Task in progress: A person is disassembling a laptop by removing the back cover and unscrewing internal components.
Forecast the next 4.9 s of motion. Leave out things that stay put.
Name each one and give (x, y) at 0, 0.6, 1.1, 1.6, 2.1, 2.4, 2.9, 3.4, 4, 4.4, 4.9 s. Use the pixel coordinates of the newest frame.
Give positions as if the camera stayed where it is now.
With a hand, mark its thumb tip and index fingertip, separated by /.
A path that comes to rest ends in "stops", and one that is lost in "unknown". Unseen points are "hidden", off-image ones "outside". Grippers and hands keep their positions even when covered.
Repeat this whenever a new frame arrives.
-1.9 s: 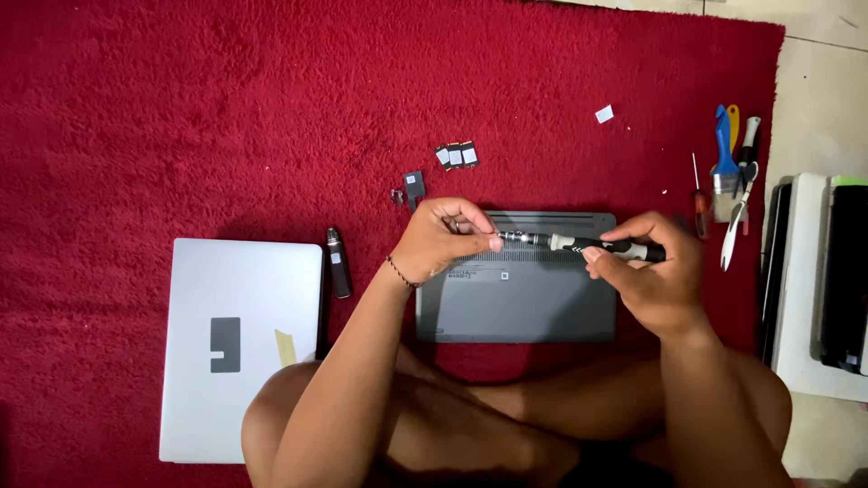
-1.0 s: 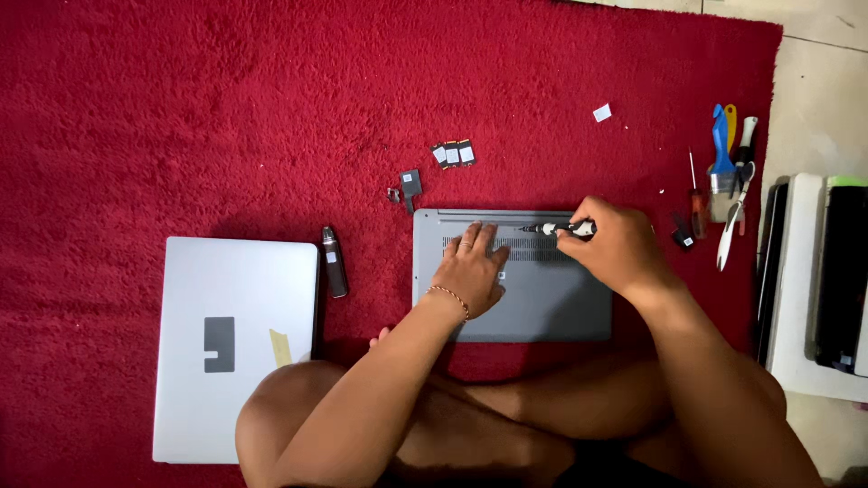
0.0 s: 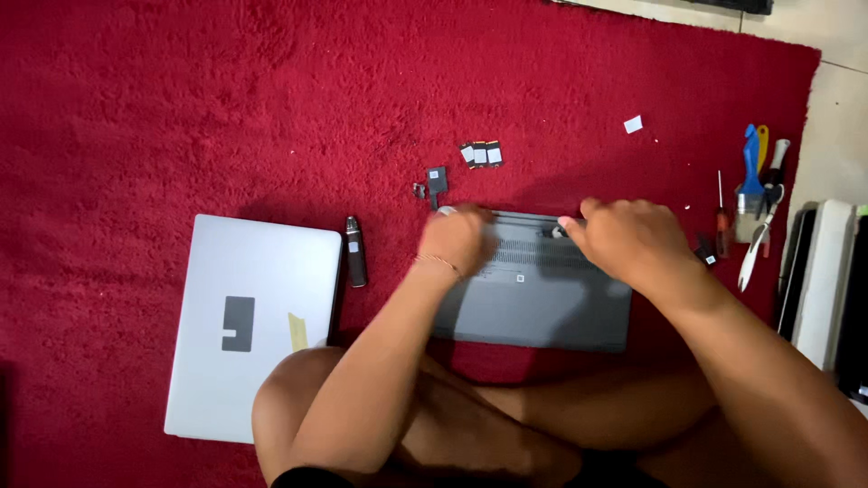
black and white precision screwdriver: (564, 230) (565, 231) (566, 230) (566, 225) (567, 234) (565, 233) (564, 230) (657, 259) (653, 279) (657, 286) (654, 279)
left hand: (491, 239)/(481, 227) (393, 180)/(382, 159) (377, 150)/(388, 152) (415, 136)/(409, 139) (524, 247)/(530, 246) (525, 267)/(525, 267) (534, 280)/(527, 285) (561, 252)/(565, 257) (565, 260)/(569, 264) (567, 260)/(568, 266) (576, 266)/(571, 255)
right hand: (571, 224)/(594, 220) (563, 227)/(594, 227) (563, 228)/(595, 227) (565, 237)/(583, 212) (568, 230)/(585, 212) (567, 223)/(589, 220) (569, 230)/(581, 208) (664, 264)/(681, 261) (668, 283)/(689, 282) (664, 298)/(693, 288) (667, 287)/(684, 278)

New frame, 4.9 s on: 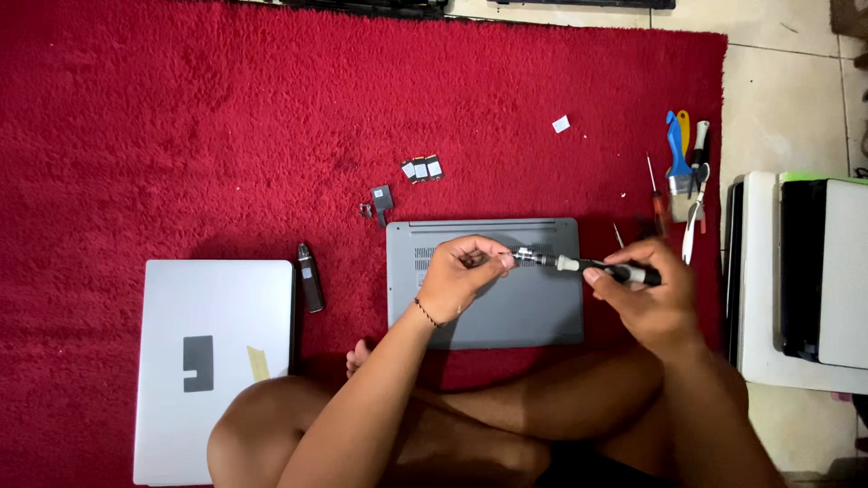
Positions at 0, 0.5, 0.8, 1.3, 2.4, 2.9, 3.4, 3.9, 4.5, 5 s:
black and white precision screwdriver: (583, 266) (558, 280) (535, 279) (534, 287) (637, 225) (619, 220) (611, 215) (602, 212) (596, 213) (594, 209)
left hand: (510, 263)/(506, 253) (502, 261)/(495, 248) (506, 254)/(498, 241) (516, 247)/(519, 242) (497, 310)/(496, 267) (496, 310)/(495, 268) (496, 312)/(495, 268) (494, 306)/(493, 266) (490, 292)/(489, 261) (350, 217)/(345, 207)
right hand: (595, 272)/(609, 261) (559, 289)/(564, 279) (546, 295)/(545, 286) (538, 300)/(541, 291) (647, 229)/(660, 221) (624, 221)/(634, 216) (613, 213)/(627, 207) (597, 213)/(620, 209) (597, 204)/(624, 208) (592, 217)/(609, 191)

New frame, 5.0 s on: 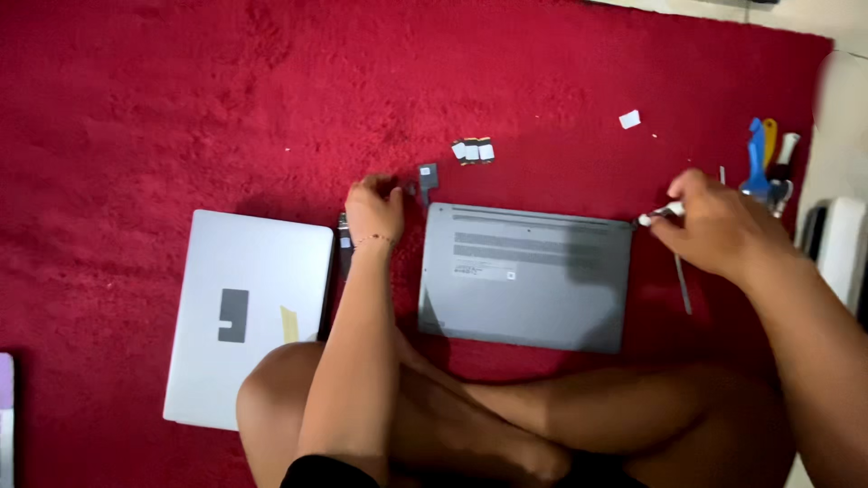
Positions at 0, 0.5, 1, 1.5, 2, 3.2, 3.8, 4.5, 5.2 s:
left hand: (394, 190)/(391, 180) (402, 145)/(403, 146) (395, 149)/(394, 155) (379, 183)/(378, 186) (372, 178)/(372, 187) (518, 307)/(518, 311) (529, 314)/(523, 321) (529, 312)/(521, 318) (525, 315)/(528, 328)
right hand: (654, 222)/(677, 197) (660, 208)/(693, 208) (656, 205)/(687, 215) (653, 224)/(674, 210) (658, 222)/(677, 211) (648, 218)/(679, 212) (660, 231)/(679, 212) (654, 221)/(678, 208) (649, 223)/(681, 224)

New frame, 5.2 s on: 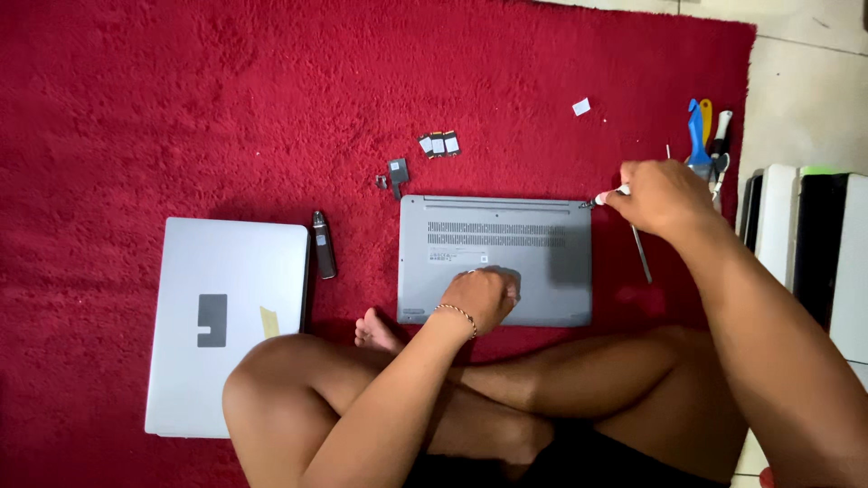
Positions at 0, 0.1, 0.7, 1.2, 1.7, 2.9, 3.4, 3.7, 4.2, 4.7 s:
black and white precision screwdriver: (610, 195) (615, 197) (607, 274) (597, 282) (600, 291) (637, 274) (621, 270) (625, 263) stops
left hand: (499, 294)/(503, 306) (509, 295)/(508, 303) (514, 268)/(521, 258) (527, 273)/(531, 267) (538, 289)/(538, 282) (500, 307)/(503, 267) (493, 298)/(494, 262) (427, 248)/(414, 220) (363, 194)/(365, 187) (345, 171)/(343, 172)
right hand: (605, 197)/(633, 196) (608, 202)/(638, 197) (619, 280)/(632, 272) (611, 287)/(620, 281) (610, 297)/(626, 285) (639, 279)/(653, 274) (626, 262)/(651, 269) (623, 274)/(641, 256) (621, 271)/(639, 250) (625, 263)/(645, 252)

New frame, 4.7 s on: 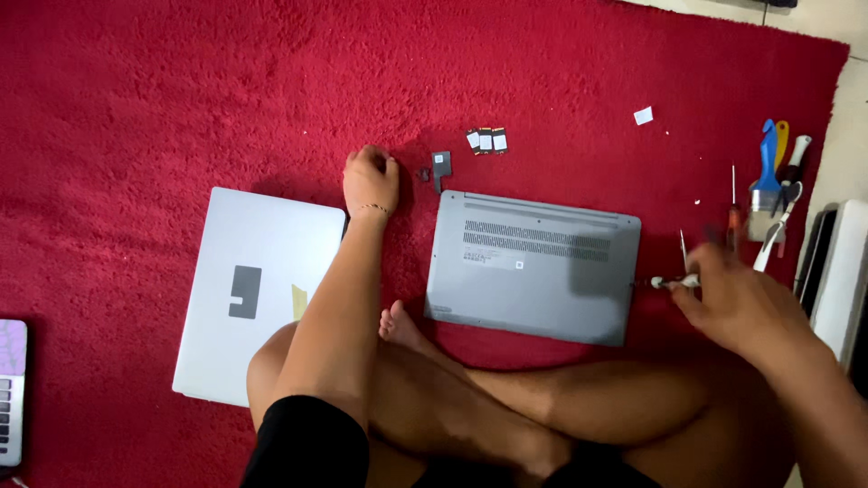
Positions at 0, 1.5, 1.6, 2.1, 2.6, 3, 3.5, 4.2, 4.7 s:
black and white precision screwdriver: (671, 282) (666, 284) (665, 283) (668, 285) (675, 289) (669, 293) (672, 292) (683, 291) (676, 328)
left hand: (388, 159)/(386, 160) (595, 325)/(591, 299) (623, 346)/(625, 317) (619, 329)/(618, 313) (626, 334)/(620, 307) (623, 334)/(622, 303) (623, 336)/(621, 307) (623, 340)/(622, 312) (558, 310)/(564, 316)
right hand: (675, 288)/(700, 278) (670, 270)/(698, 272) (671, 271)/(697, 271) (675, 272)/(695, 274) (677, 289)/(699, 280) (676, 280)/(697, 280) (680, 276)/(705, 284) (690, 281)/(716, 285) (713, 327)/(715, 357)

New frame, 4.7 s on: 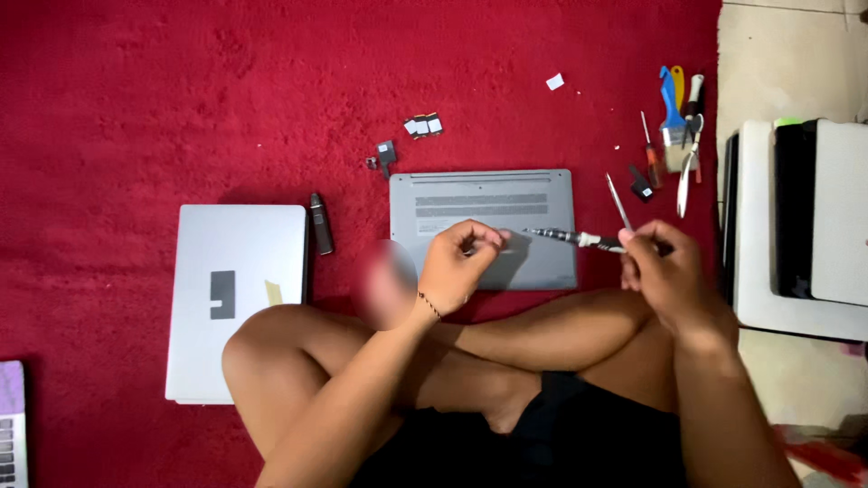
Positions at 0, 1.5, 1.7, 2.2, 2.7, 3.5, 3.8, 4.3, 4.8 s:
black and white precision screwdriver: (597, 241) (545, 267) (550, 263) (565, 262) (558, 270) (458, 231) (410, 218) (400, 220) (382, 220)
left hand: (494, 244)/(499, 247) (498, 255)/(497, 252) (491, 247)/(490, 243) (492, 258)/(493, 252) (489, 269)/(487, 264) (381, 252)/(373, 253) (391, 232)/(389, 238) (383, 227)/(380, 236) (379, 236)/(379, 202)
right hand: (625, 233)/(632, 258) (558, 262)/(568, 264) (559, 260)/(569, 261) (576, 256)/(586, 256) (573, 268)/(581, 263) (465, 231)/(467, 223) (416, 213)/(418, 211) (404, 213)/(407, 210) (379, 222)/(391, 205)

